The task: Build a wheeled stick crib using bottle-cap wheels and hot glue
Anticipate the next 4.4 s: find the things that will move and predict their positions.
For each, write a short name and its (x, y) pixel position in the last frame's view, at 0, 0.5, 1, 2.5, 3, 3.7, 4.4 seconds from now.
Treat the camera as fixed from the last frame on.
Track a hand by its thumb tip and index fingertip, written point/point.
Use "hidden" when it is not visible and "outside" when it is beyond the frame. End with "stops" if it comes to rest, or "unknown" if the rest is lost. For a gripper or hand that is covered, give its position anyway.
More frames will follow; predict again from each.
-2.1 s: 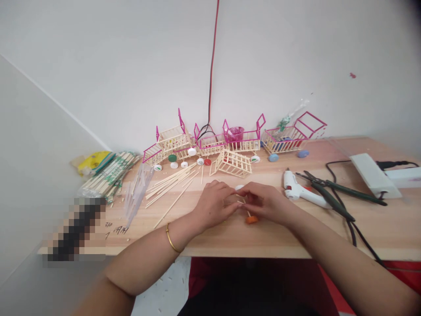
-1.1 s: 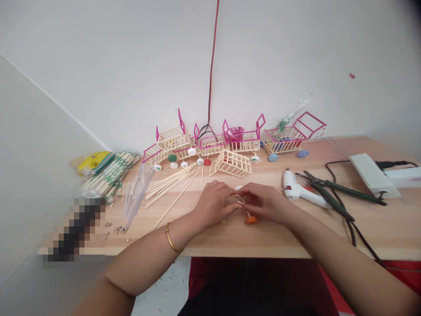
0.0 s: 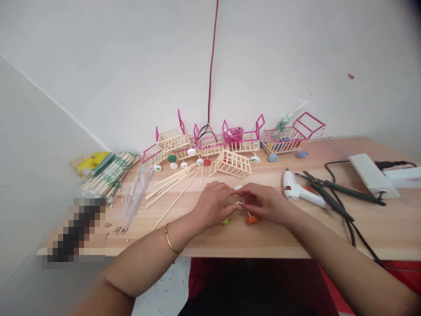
left hand: (242, 207)/(240, 195) (243, 207)/(239, 194) (242, 207)/(240, 195) (225, 180)/(225, 188) (227, 184)/(227, 190) (222, 178)/(218, 192) (239, 211)/(235, 191)

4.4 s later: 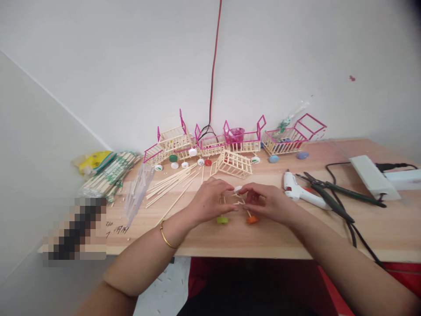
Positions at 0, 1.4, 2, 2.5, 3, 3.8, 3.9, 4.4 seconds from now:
left hand: (240, 211)/(235, 191) (240, 207)/(236, 196) (231, 187)/(229, 188) (222, 177)/(222, 188) (223, 178)/(214, 193) (220, 175)/(212, 190) (219, 175)/(213, 190) (222, 178)/(217, 192)
right hand: (244, 206)/(240, 195) (243, 205)/(239, 197) (243, 204)/(241, 195) (249, 191)/(248, 190) (250, 187)/(251, 190) (272, 172)/(272, 180) (275, 174)/(276, 181) (314, 199)/(312, 194)

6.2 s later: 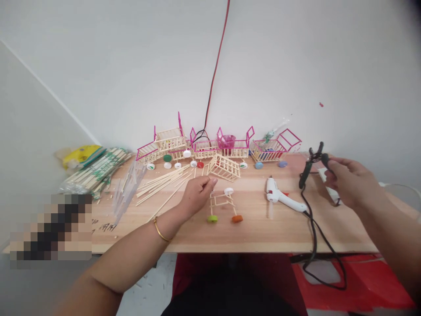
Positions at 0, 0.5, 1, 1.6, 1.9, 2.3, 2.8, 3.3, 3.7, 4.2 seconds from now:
white hot glue gun: (276, 194) (276, 194) (276, 194) (276, 194) (274, 195) (289, 193) (271, 207) (262, 204) (258, 202) (258, 202)
left hand: (215, 180)/(210, 193) (216, 180)/(208, 193) (215, 180)/(208, 193) (215, 180)/(208, 193) (215, 179)/(208, 192) (216, 180)/(207, 193) (223, 194)/(219, 195) (225, 208)/(221, 201) (223, 208)/(221, 204) (224, 207)/(220, 206)

